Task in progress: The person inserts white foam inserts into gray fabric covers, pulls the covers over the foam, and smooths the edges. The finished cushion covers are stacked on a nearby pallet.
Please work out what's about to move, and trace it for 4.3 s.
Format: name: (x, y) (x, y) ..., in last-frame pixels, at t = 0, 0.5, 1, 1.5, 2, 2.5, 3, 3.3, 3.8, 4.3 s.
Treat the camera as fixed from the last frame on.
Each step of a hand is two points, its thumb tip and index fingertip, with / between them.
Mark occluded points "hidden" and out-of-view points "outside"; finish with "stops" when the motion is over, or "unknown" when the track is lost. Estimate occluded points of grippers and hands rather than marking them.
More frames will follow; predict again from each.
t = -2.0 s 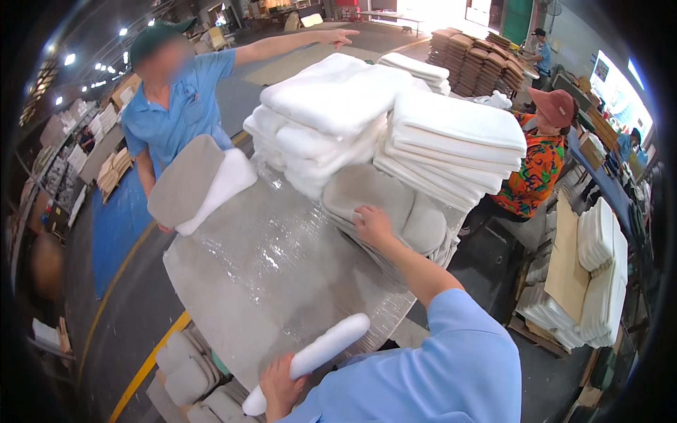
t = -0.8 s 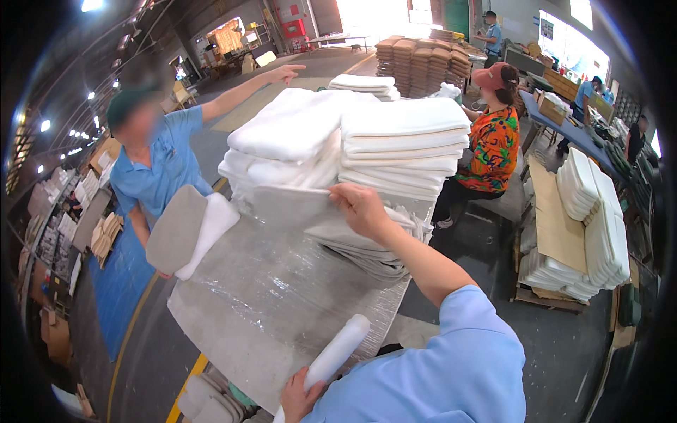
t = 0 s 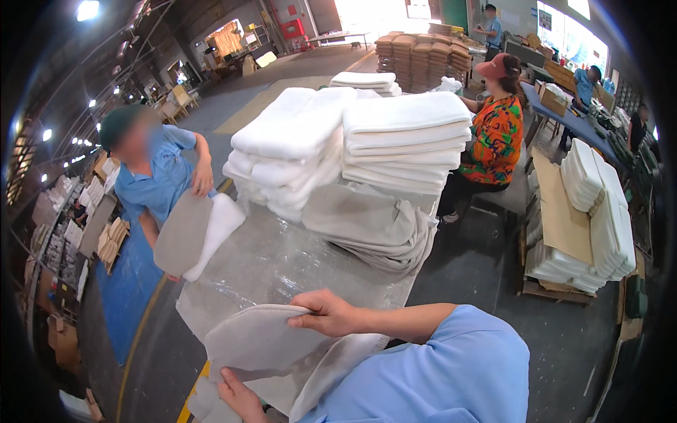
gray fabric cover: (264, 341) (256, 334) (257, 323) (268, 318) (298, 344) (299, 342) (256, 356) (262, 357) (268, 354) (275, 354)
left hand: (222, 368)/(229, 364) (221, 350)/(222, 364) (222, 354)/(217, 354) (249, 359)/(244, 360) (305, 345)/(308, 336) (295, 347)/(302, 332) (283, 337)/(276, 321) (283, 355)/(272, 335) (268, 348)/(266, 335) (264, 362)/(256, 342)
right hand: (290, 325)/(291, 320) (286, 331)/(290, 328) (294, 310)/(290, 306) (308, 288)/(305, 282) (303, 305)/(298, 302) (307, 310)/(297, 302) (270, 330)/(256, 321) (273, 324)/(263, 319) (278, 331)/(280, 323) (278, 331)/(283, 327)

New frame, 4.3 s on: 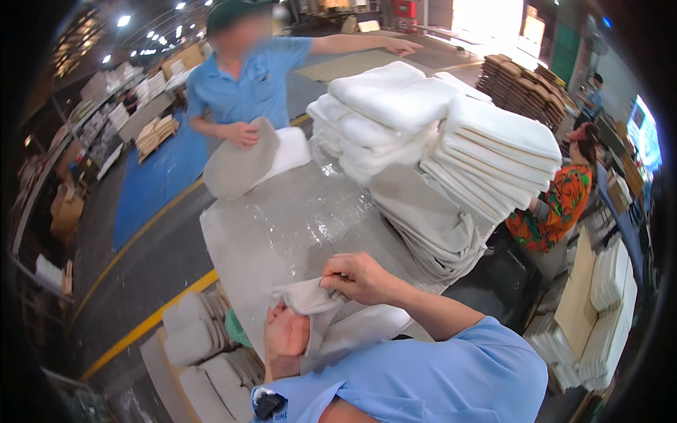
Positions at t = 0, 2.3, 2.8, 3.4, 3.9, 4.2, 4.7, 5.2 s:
gray fabric cover: (312, 307) (273, 292) (276, 292) (282, 300) (297, 287) (250, 271) (303, 296) (301, 296)
left hand: (292, 310)/(292, 286) (232, 294)/(246, 273) (255, 299)/(258, 278) (248, 308)/(254, 283) (274, 286)/(271, 266) (208, 264)/(201, 248) (303, 303)/(298, 281) (261, 323)/(279, 294)
right hand: (324, 283)/(329, 282) (365, 327)/(342, 299) (297, 302)/(289, 283) (279, 302)/(282, 289) (325, 266)/(329, 255) (386, 267)/(379, 259) (329, 254)/(321, 243) (340, 242)/(333, 236)

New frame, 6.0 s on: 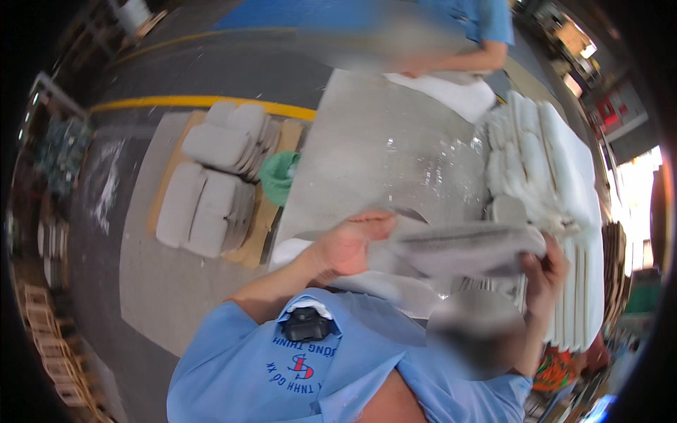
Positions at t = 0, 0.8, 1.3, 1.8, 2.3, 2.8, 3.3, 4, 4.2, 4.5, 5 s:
white foam insert: (360, 283) (360, 283) (360, 283) (360, 283) (393, 289) (421, 294) (438, 293) (396, 300) (378, 303) (358, 309) (358, 309)
gray fabric cover: (460, 251) (415, 250) (403, 260) (367, 253) (344, 248) (336, 261) (345, 249) (326, 242) (292, 248) (292, 272) (303, 300)
left hand: (377, 227)/(404, 220) (353, 228)/(364, 231) (322, 234)/(343, 235) (295, 253)/(303, 253) (281, 247)/(288, 249) (294, 251)/(294, 229) (344, 238)/(351, 222) (294, 230)/(304, 221) (282, 234)/(292, 227) (246, 225)/(257, 221) (307, 305)/(326, 295)
right hand: (523, 255)/(528, 243) (374, 250)/(372, 248) (360, 238)/(350, 243) (307, 239)/(313, 244) (288, 238)/(292, 239) (339, 215)/(335, 226) (406, 285)/(415, 266) (405, 299)/(414, 291) (343, 310)/(350, 300) (339, 318)/(344, 311) (324, 324)/(336, 327)

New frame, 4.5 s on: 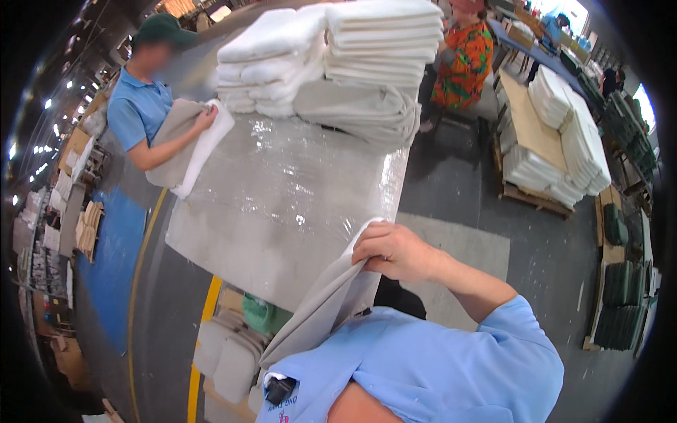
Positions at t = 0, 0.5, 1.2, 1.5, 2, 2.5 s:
gray fabric cover: (319, 307) (344, 299) (359, 295) (351, 304) (341, 319) (327, 317)
left hand: (303, 350)/(301, 340) (354, 296)/(344, 278) (360, 317)/(351, 312) (342, 269)/(355, 261) (337, 288)/(352, 286) (313, 294)/(310, 304)
right hand: (369, 266)/(359, 261) (374, 280)/(373, 269) (385, 259)/(353, 277) (387, 264)/(368, 281) (369, 304)/(367, 300) (354, 303)/(361, 293)

